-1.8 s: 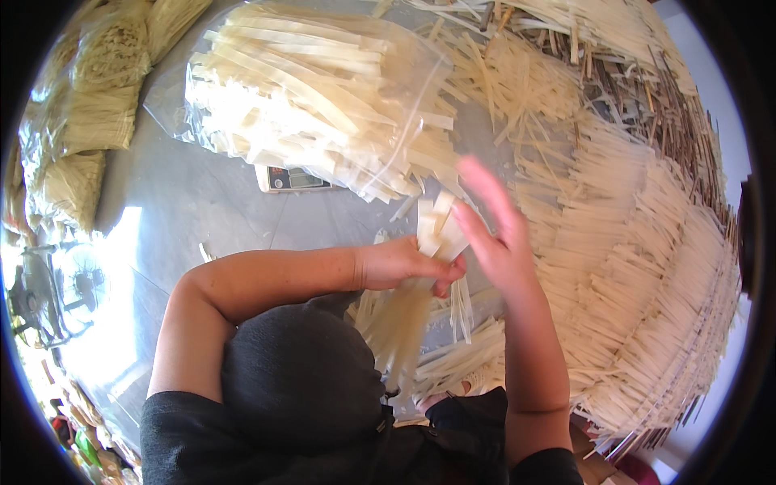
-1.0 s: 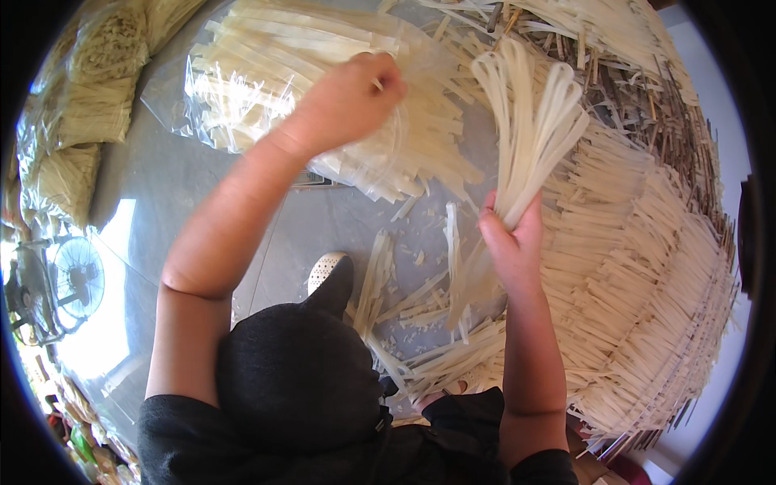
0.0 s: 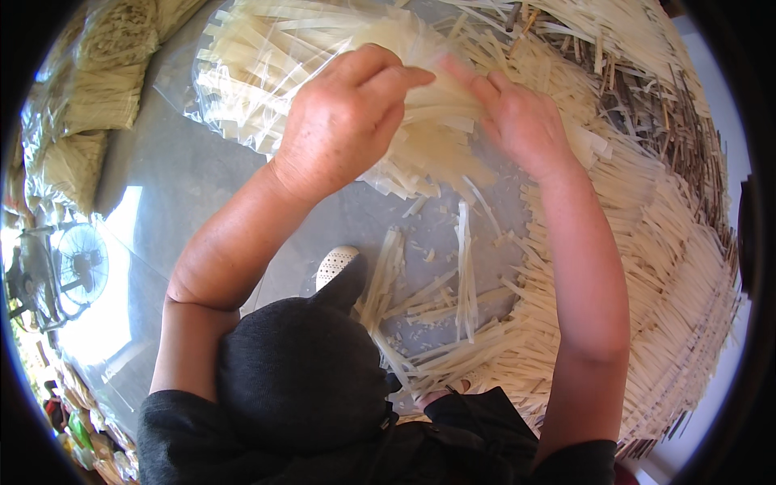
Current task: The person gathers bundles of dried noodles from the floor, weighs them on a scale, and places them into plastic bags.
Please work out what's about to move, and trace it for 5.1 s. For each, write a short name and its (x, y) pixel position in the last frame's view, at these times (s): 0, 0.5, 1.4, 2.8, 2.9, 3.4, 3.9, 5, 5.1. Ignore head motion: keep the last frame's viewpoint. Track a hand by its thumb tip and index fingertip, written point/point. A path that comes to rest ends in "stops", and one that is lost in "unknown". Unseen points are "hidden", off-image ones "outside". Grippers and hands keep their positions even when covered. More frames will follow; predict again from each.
bundle of dried flat noodles: (479, 115) (457, 145) (389, 99) hidden hidden hidden hidden hidden hidden
clear plastic bag of noodles: (315, 87) (307, 89) (314, 88) (321, 98) (331, 105) (327, 147) stops
thin bunch of long noodle strands: (466, 269) (466, 269) (466, 269) (466, 269) (466, 269) (466, 269) (445, 289) (433, 284) (433, 284)
left hand: (396, 92)/(424, 80) (387, 101)/(413, 87) (370, 104)/(385, 71) (408, 117)/(414, 72) (377, 91)/(375, 48) (377, 281)/(383, 280) (378, 275)/(384, 273) (407, 211)/(424, 200) (411, 237)/(426, 235)
right hand: (494, 118)/(448, 67) (473, 131)/(442, 80) (426, 150)/(430, 86) (436, 89)/(428, 81) (463, 97)/(456, 85) (449, 295)/(466, 289) (441, 297)/(444, 298) (489, 255)/(485, 257) (477, 299)/(476, 303)

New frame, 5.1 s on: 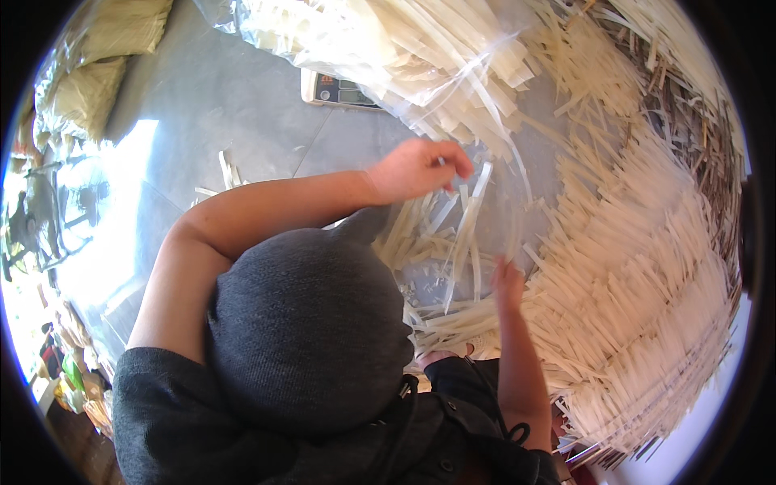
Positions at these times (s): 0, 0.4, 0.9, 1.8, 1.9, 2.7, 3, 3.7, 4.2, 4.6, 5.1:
thin bunch of long noodle strands: (467, 230) (467, 230) (467, 230) (467, 230) (467, 230) (467, 230) (467, 230) (493, 240) hidden hidden hidden
small heap of loose noodle scraps: (412, 226) (412, 226) (412, 226) (412, 226) (412, 226) (412, 226) (412, 226) (466, 254) (456, 265) stops
single flat noodle strip: hidden hidden hidden hidden hidden hidden hidden hidden hidden (514, 214) (495, 218)
left hand: (452, 175)/(467, 176) (427, 230)/(429, 232) (439, 171)/(445, 145) (445, 178)/(455, 154) (447, 171)/(456, 143) (423, 191)/(434, 165) (406, 203)/(412, 186) (402, 209)/(411, 203) (398, 214)/(404, 214) (395, 211)/(400, 211) (416, 205)/(419, 201)
right hand: (499, 260)/(495, 265) (481, 241)/(489, 245) (499, 175)/(503, 169) (504, 153)/(513, 135) (507, 154)/(512, 137) (445, 328)/(449, 330) (415, 272)/(420, 270) (442, 288)/(442, 265) (466, 242)/(470, 241) (505, 232)/(513, 235) (495, 231)/(498, 230)

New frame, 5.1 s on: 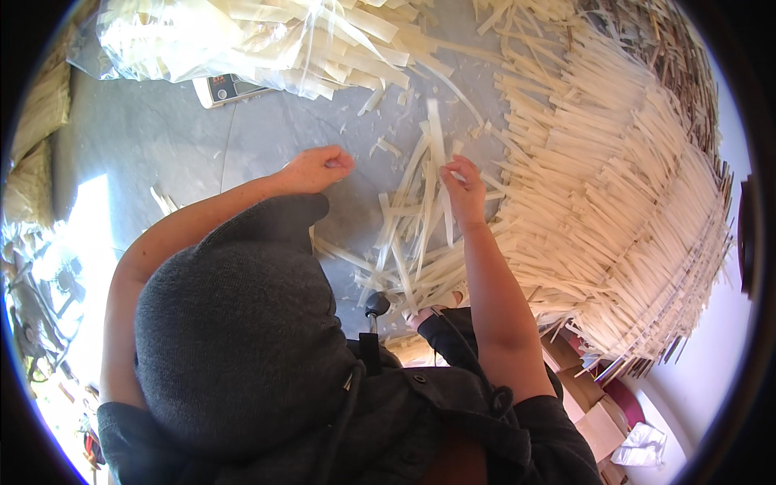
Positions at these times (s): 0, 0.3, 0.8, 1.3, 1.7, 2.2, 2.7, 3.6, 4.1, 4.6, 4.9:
clear plastic bag of noodles: (257, 39) (257, 39) (257, 39) (257, 39) outside (432, 320) (439, 327) (542, 383) (519, 373) (527, 381) (536, 482)
single flat noodle strip: (440, 158) (389, 177) (447, 155) hidden hidden hidden hidden hidden hidden hidden hidden
left hand: (347, 170)/(351, 165) (373, 152)/(372, 160) (387, 153)/(372, 153) outside unknown
right hand: (444, 171)/(447, 169) (414, 206)/(414, 196) (481, 202)/(469, 191) (495, 172)/(506, 152) (450, 231)/(444, 219) (586, 293)/(546, 225) (550, 327)/(527, 289) (605, 361)/(588, 379) (592, 383)/(576, 396) (600, 386)/(582, 404) (618, 460)/(595, 465)

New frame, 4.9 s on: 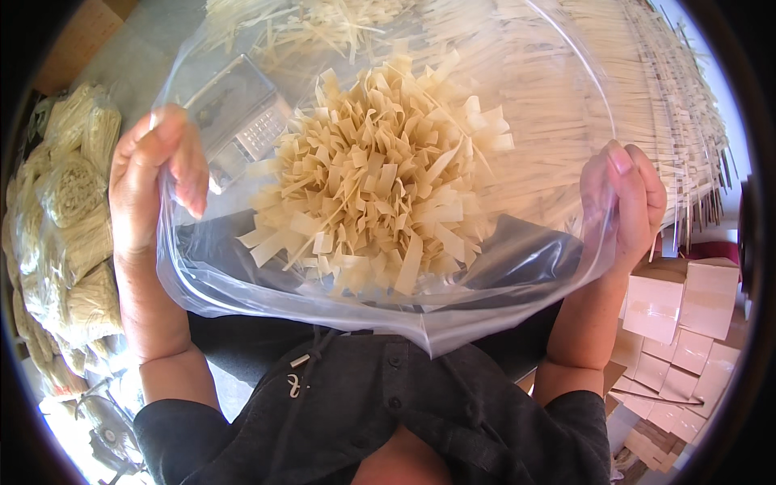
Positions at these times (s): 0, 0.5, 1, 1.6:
clear plastic bag of noodles: (382, 182) (365, 186) (365, 186) (359, 187)
left hand: (171, 120)/(181, 168) (202, 144)/(212, 177) (303, 176)/(273, 202) (311, 174)/(285, 198)
right hand: (618, 150)/(613, 199) (579, 137)/(586, 174) (363, 222)/(352, 217) (388, 158)/(386, 153)

